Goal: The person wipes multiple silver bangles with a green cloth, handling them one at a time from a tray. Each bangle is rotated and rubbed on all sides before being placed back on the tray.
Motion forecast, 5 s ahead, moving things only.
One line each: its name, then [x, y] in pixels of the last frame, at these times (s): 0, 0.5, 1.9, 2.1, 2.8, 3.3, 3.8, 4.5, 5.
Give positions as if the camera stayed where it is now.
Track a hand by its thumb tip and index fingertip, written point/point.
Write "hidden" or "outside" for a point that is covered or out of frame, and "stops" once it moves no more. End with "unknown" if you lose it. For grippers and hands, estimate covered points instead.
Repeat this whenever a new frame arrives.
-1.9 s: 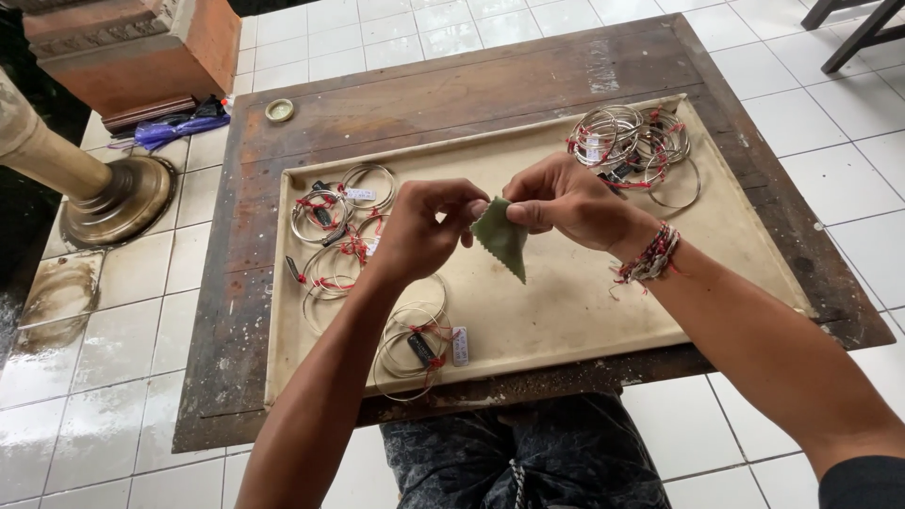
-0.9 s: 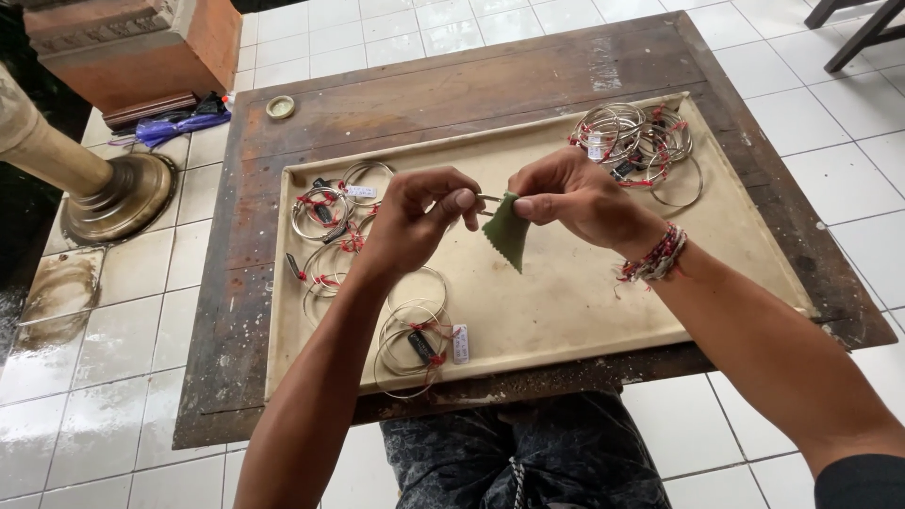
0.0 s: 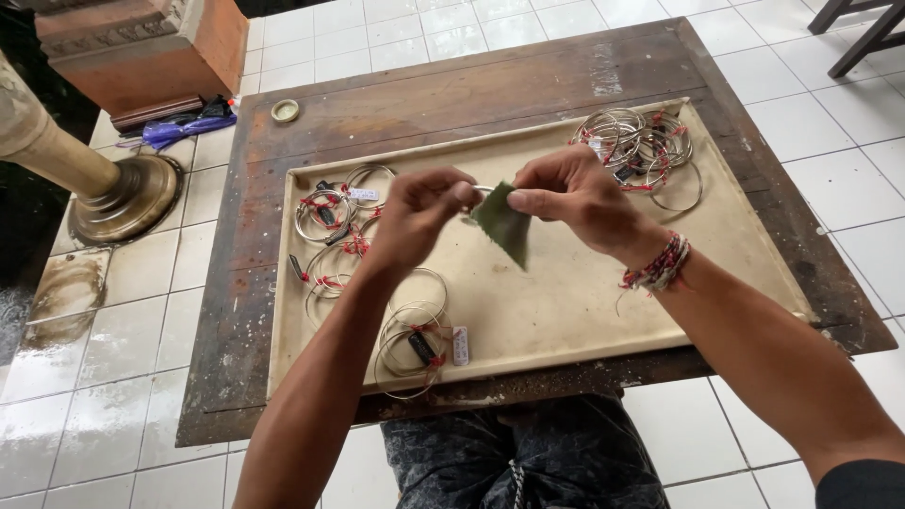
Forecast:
green polishing cloth: [503, 223] [511, 183] [499, 183] [504, 178] [506, 160] [502, 159] [495, 179] stops
silver bangle with tag: [481, 201] [499, 185] [484, 163] [484, 162] [505, 170] [513, 183] [514, 201] [521, 207] [529, 198]
left hand: [476, 187]/[487, 193] [493, 202]/[507, 199] [459, 173]/[473, 168] [464, 174]/[470, 160] [488, 194]/[492, 195] [496, 208]/[503, 209] [513, 225]/[512, 232] [532, 250]/[528, 206] [531, 237]/[533, 237]
right hand: [509, 204]/[504, 209] [523, 155]/[515, 148] [508, 161]/[506, 158] [514, 156]/[511, 149] [522, 151]/[523, 132] [522, 154]/[521, 139] [504, 165]/[496, 164] [515, 167]/[501, 173] [521, 162]/[506, 160]

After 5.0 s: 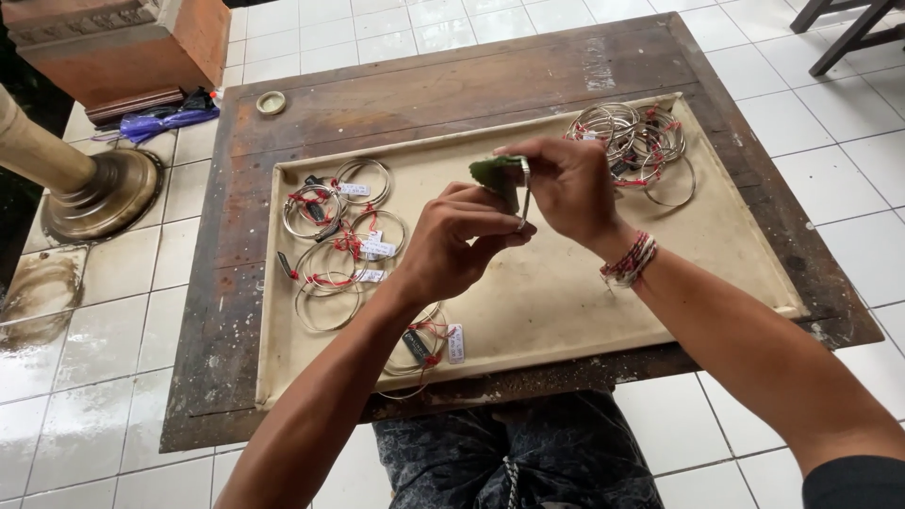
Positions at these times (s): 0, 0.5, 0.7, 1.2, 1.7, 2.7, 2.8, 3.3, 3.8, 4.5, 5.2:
green polishing cloth: [496, 177] [505, 169] [527, 158] [657, 137] [676, 120] [684, 91] [698, 76] [686, 61] [641, 83] [529, 161] [522, 160]
silver bangle with tag: [525, 194] [503, 167] [514, 163] [646, 145] [654, 144] [651, 151] [651, 151] hidden hidden hidden hidden
silver bangle with tag: [414, 296] [414, 296] [414, 296] [414, 296] [414, 296] [414, 296] [414, 296] [414, 296] [410, 246] [471, 193] [487, 196]
left hand: [527, 233]/[530, 233] [493, 199]/[506, 197] [478, 180]/[484, 152] [473, 180]/[476, 176] [470, 181]/[472, 176] [464, 180]/[468, 172] [455, 172]/[458, 160] [426, 260]/[432, 249] [404, 223]/[413, 221] [458, 202]/[462, 188] [468, 199]/[474, 187]
right hand: [517, 157]/[502, 154] [513, 150]/[518, 137] [536, 136]/[539, 130] [653, 116]/[665, 117] [680, 97]/[690, 99] [717, 73]/[702, 83] [733, 55]/[721, 64] [721, 38]/[714, 51] [667, 54]/[663, 64] [550, 144]/[534, 146] [547, 135]/[522, 133]

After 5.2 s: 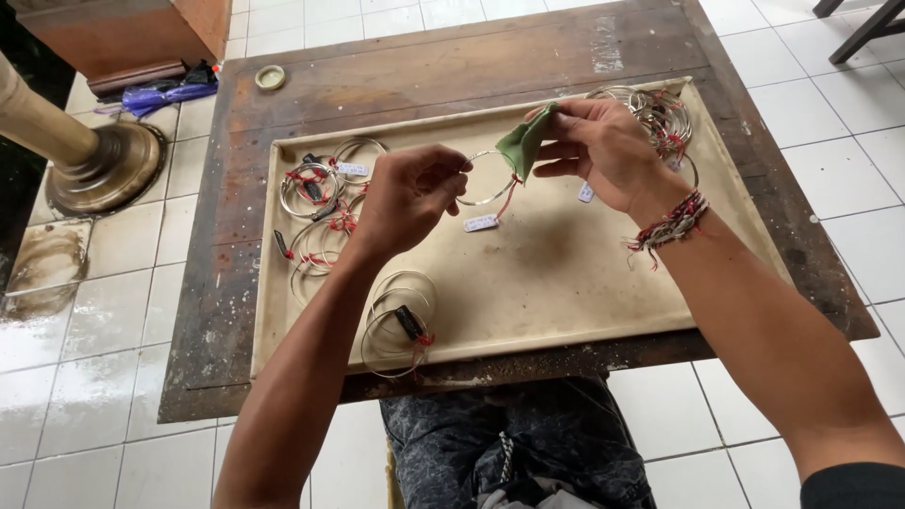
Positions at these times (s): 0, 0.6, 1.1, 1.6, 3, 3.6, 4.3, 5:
green polishing cloth: [523, 143] [504, 166] [506, 192] [503, 214] [506, 213] [506, 215] [509, 213] [515, 200]
silver bangle with tag: [484, 178] [488, 179] [485, 184] [483, 201] [495, 200] [493, 199] [493, 197] [496, 190]
left hand: [466, 181]/[473, 169] [480, 189]/[490, 173] [472, 176]/[478, 168] [476, 189]/[479, 188] [480, 199]/[483, 209] [477, 201]/[486, 207] [471, 204]/[487, 214] [474, 184]/[489, 195]
right hand: [549, 117]/[524, 115] [505, 163]/[501, 137] [514, 181]/[508, 198] [504, 206]/[496, 205] [501, 192]/[495, 206] [499, 194]/[494, 205] [504, 190]/[501, 205] [514, 180]/[508, 198]

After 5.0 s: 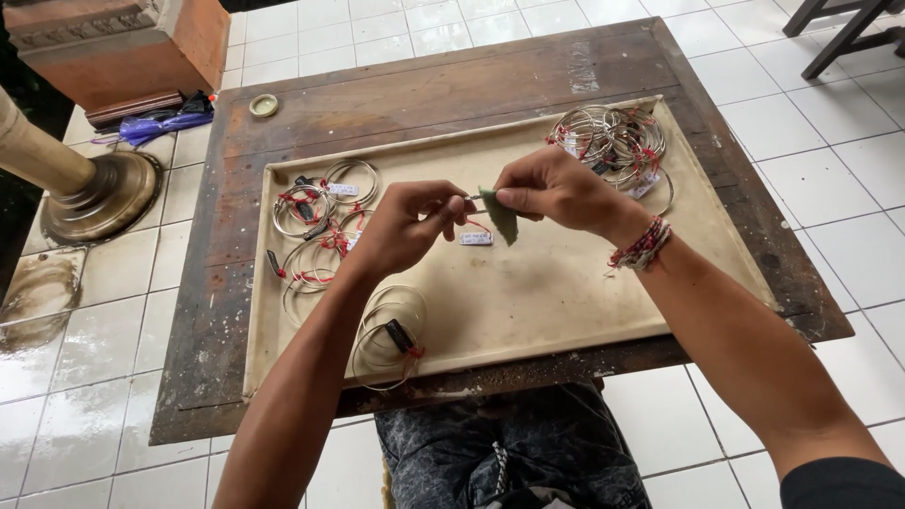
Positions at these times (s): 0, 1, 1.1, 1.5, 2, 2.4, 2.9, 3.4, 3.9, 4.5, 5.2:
green polishing cloth: [501, 215] [501, 228] [503, 227] [502, 230] [502, 224] [500, 235] [495, 236] [494, 237] [500, 215] [497, 224] [498, 227]
left hand: [462, 201]/[476, 211] [463, 215]/[467, 230] [466, 215]/[469, 231] [466, 216]/[466, 235] [467, 213]/[473, 230] [462, 223]/[467, 237] [459, 222]/[466, 234] [461, 225]/[464, 240] [463, 201]/[468, 234] [463, 215]/[463, 235] [465, 215]/[457, 242]
right hand: [499, 196]/[494, 213] [487, 215]/[486, 234] [494, 210]/[491, 228] [489, 216]/[485, 234] [489, 205]/[487, 226] [488, 215]/[490, 236] [484, 213]/[485, 235] [484, 213]/[486, 234] [496, 194]/[498, 218] [487, 207]/[489, 230] [487, 208]/[491, 233]

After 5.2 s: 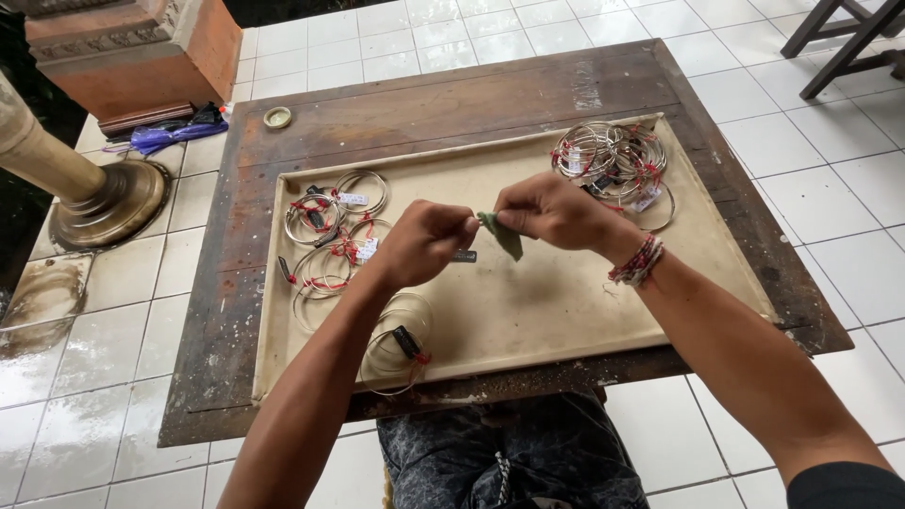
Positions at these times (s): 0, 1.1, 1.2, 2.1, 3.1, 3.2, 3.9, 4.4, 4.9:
green polishing cloth: [503, 236] [504, 249] [507, 234] [508, 235] [513, 210] [514, 210] [505, 237] [503, 241] [502, 227]
left hand: [472, 224]/[463, 251] [474, 230]/[456, 257] [472, 221]/[458, 251] [477, 222]/[465, 247] [466, 191]/[474, 236] [466, 193]/[469, 238] [478, 220]/[462, 247] [475, 221]/[456, 246] [472, 210]/[454, 244]
right hand: [494, 218]/[497, 242] [486, 234]/[499, 255] [495, 215]/[508, 244] [491, 215]/[507, 241] [504, 185]/[509, 215] [503, 187]/[508, 216] [488, 216]/[502, 245] [486, 217]/[500, 244] [496, 203]/[500, 232]

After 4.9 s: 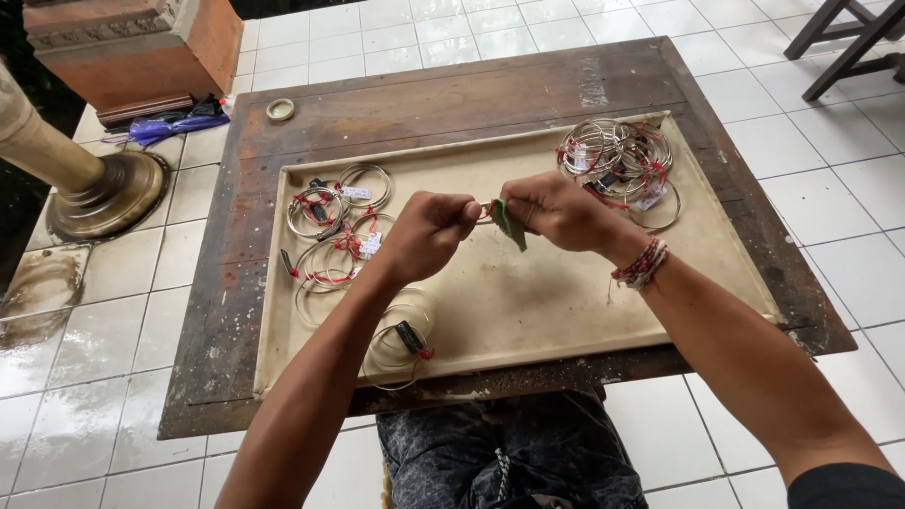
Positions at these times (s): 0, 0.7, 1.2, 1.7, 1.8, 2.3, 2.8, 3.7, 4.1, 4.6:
green polishing cloth: [508, 223] [509, 243] [508, 228] [512, 215] [515, 212] [509, 233] [512, 225] [518, 216] [512, 231] [506, 245]
left hand: [477, 205]/[459, 240] [480, 229]/[468, 248] [480, 208]/[461, 239] [475, 202]/[475, 237] [475, 191]/[485, 227] [472, 219]/[478, 234] [475, 208]/[474, 232] [465, 189]/[470, 217] [481, 214]/[486, 225] [476, 220]/[481, 236]
right hand: [502, 199]/[506, 229] [492, 218]/[502, 246] [503, 203]/[510, 231] [509, 193]/[517, 226] [517, 184]/[519, 218] [493, 210]/[511, 236] [502, 205]/[511, 237] [513, 189]/[521, 225] [495, 209]/[509, 238] [486, 226]/[499, 247]

